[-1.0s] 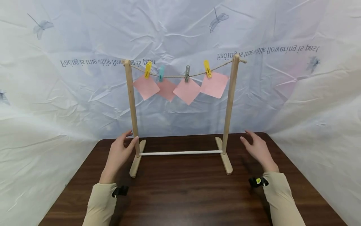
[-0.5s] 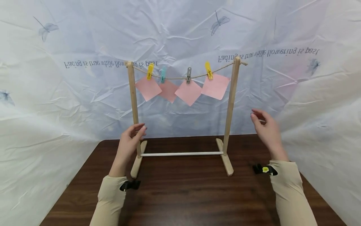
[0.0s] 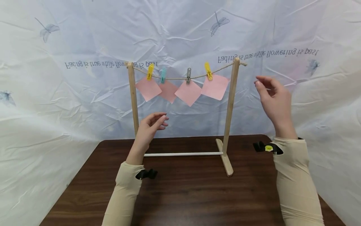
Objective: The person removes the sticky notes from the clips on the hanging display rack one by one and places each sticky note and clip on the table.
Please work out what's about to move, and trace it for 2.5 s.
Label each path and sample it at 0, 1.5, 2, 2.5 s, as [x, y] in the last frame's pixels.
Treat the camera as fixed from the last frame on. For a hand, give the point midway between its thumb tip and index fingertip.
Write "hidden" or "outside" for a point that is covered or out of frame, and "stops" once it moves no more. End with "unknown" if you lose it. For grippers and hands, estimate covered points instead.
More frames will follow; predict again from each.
left hand: [166, 116] [209, 95] [207, 95] [205, 95]
right hand: [259, 78] [204, 58] [206, 63] [209, 65]

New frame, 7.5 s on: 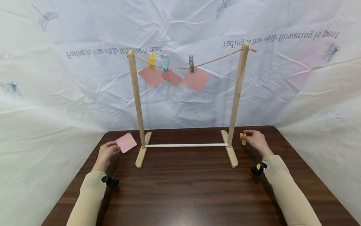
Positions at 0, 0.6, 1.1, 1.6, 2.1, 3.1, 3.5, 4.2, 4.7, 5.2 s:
pink sticky note: [126, 143] [128, 149] [129, 150] [130, 150] [130, 151] [126, 152] stops
yellow clothespin: [243, 139] [241, 144] stops
left hand: [118, 146] [120, 149] [121, 151] [121, 151] [121, 151] [126, 135] [136, 131] [163, 113] [179, 93] [183, 82]
right hand: [245, 135] [243, 141] [241, 143] [241, 143] [242, 141] [249, 136] [250, 127] [233, 97] [214, 54] [194, 46]

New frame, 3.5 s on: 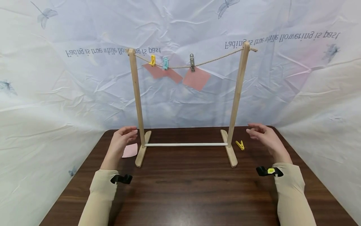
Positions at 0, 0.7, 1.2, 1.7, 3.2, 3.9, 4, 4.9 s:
gray clothespin: [192, 62] [192, 62] [192, 62] [192, 62] [193, 64] [192, 61] [193, 58] [204, 58]
left hand: [136, 130] [163, 111] [179, 92] [184, 81] [189, 84] [187, 86] [187, 86] [181, 89]
right hand: [250, 127] [233, 96] [215, 53] [195, 45] [190, 60] [191, 54] [192, 51] [205, 48]

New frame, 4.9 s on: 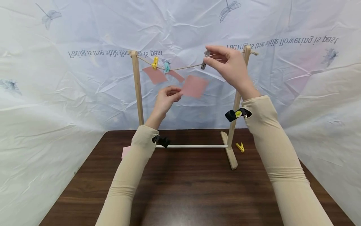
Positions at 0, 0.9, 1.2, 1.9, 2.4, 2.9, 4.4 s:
pink sticky note: [195, 87] [131, 103] [114, 114] [103, 145] [107, 154] [108, 159] [109, 163]
gray clothespin: [205, 60] [276, 84] [284, 106] [278, 131] [264, 142] [256, 146] [257, 149]
left hand: [182, 91] [120, 108] [103, 123] [92, 153] [96, 162] stops
right hand: [208, 52] [281, 76] [289, 99] [277, 124] [263, 136] [255, 141] [265, 138]

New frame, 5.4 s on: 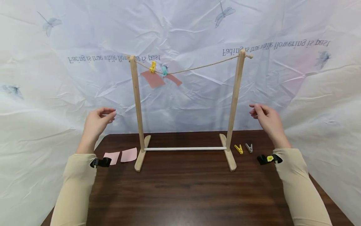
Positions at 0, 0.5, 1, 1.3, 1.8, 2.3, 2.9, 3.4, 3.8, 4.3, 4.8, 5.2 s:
pink sticky note: [174, 79] [174, 79] [174, 79] [174, 79] [174, 79] [172, 82] [172, 84] [172, 85] [172, 84] [176, 86] [195, 90] [196, 93]
teal clothespin: [165, 70] [165, 70] [165, 70] [165, 70] [165, 70] [165, 69] [165, 69] [164, 70] [163, 70] [162, 66] [155, 58] [155, 63]
left hand: [115, 111] [135, 91] [152, 78] [160, 73] [166, 67] [165, 66] [165, 67] [163, 65] [163, 64] [158, 58] [147, 51] [149, 56]
right hand: [255, 105] [242, 92] [210, 87] [195, 86] [183, 82] [178, 82] [180, 80] [180, 81] [181, 79] [186, 81] [205, 83] [207, 87]

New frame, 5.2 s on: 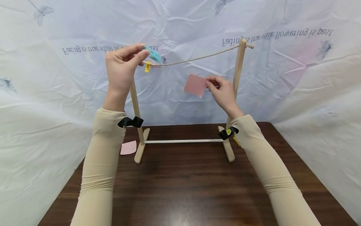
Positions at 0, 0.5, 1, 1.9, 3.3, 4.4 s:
pink sticky note: [195, 86] [197, 90] [199, 97] [198, 111] [131, 146] [126, 174]
teal clothespin: [153, 55] [147, 64] [142, 80] [128, 109] [80, 140] [86, 145]
left hand: [146, 47] [142, 58] [138, 76] [125, 106] [74, 140] [79, 143]
right hand: [207, 80] [208, 84] [211, 91] [209, 105] [139, 141] [135, 166]

